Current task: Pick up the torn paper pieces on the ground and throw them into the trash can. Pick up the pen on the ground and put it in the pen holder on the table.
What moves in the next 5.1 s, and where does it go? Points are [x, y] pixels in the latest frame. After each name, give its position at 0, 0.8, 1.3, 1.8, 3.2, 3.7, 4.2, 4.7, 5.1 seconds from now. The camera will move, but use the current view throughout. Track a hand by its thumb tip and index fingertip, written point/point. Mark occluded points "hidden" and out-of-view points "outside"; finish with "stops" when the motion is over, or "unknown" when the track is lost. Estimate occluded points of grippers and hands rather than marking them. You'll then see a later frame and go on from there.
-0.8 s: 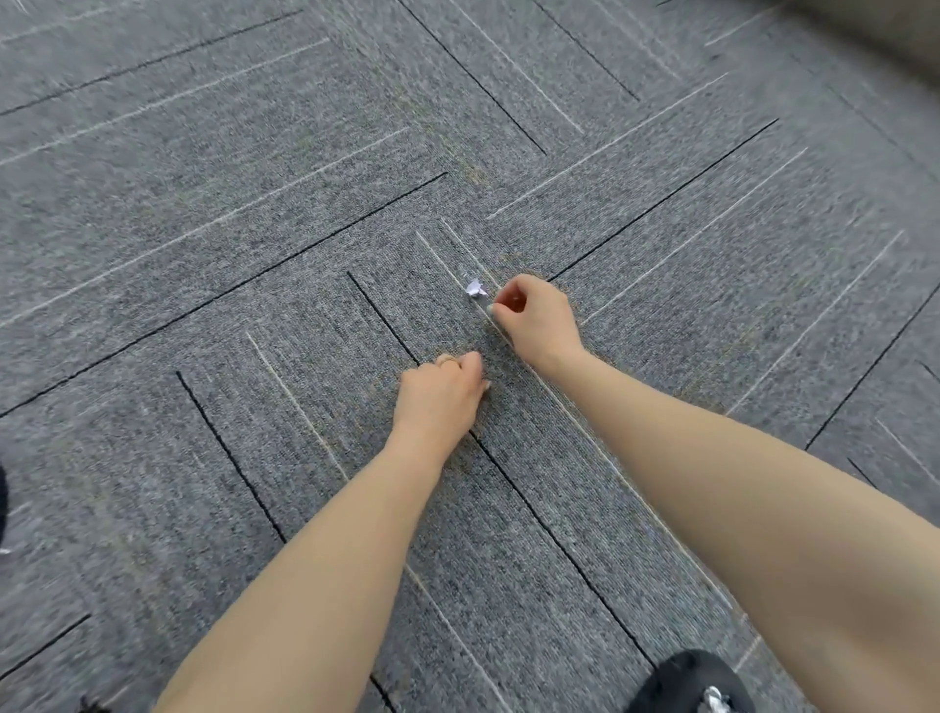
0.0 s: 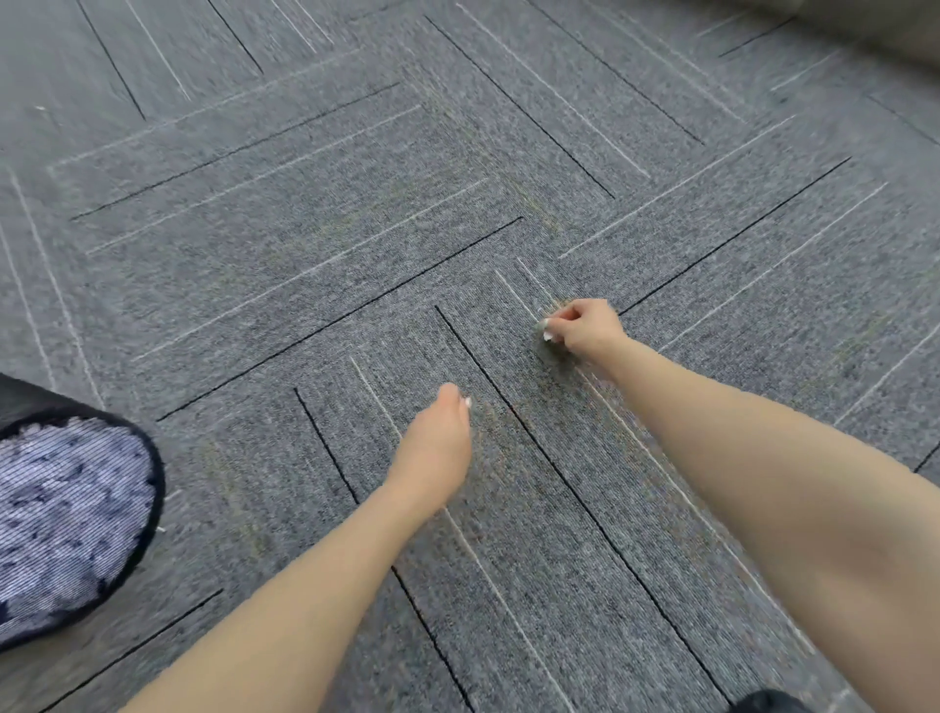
small white paper scrap: [548, 332] outside hidden hidden hidden hidden hidden hidden hidden
small white paper scrap: [467, 403] outside hidden hidden hidden hidden hidden hidden hidden
left hand: [465, 395]/[462, 422] outside outside outside outside outside outside unknown
right hand: [542, 324]/[549, 328] outside outside outside outside outside outside unknown

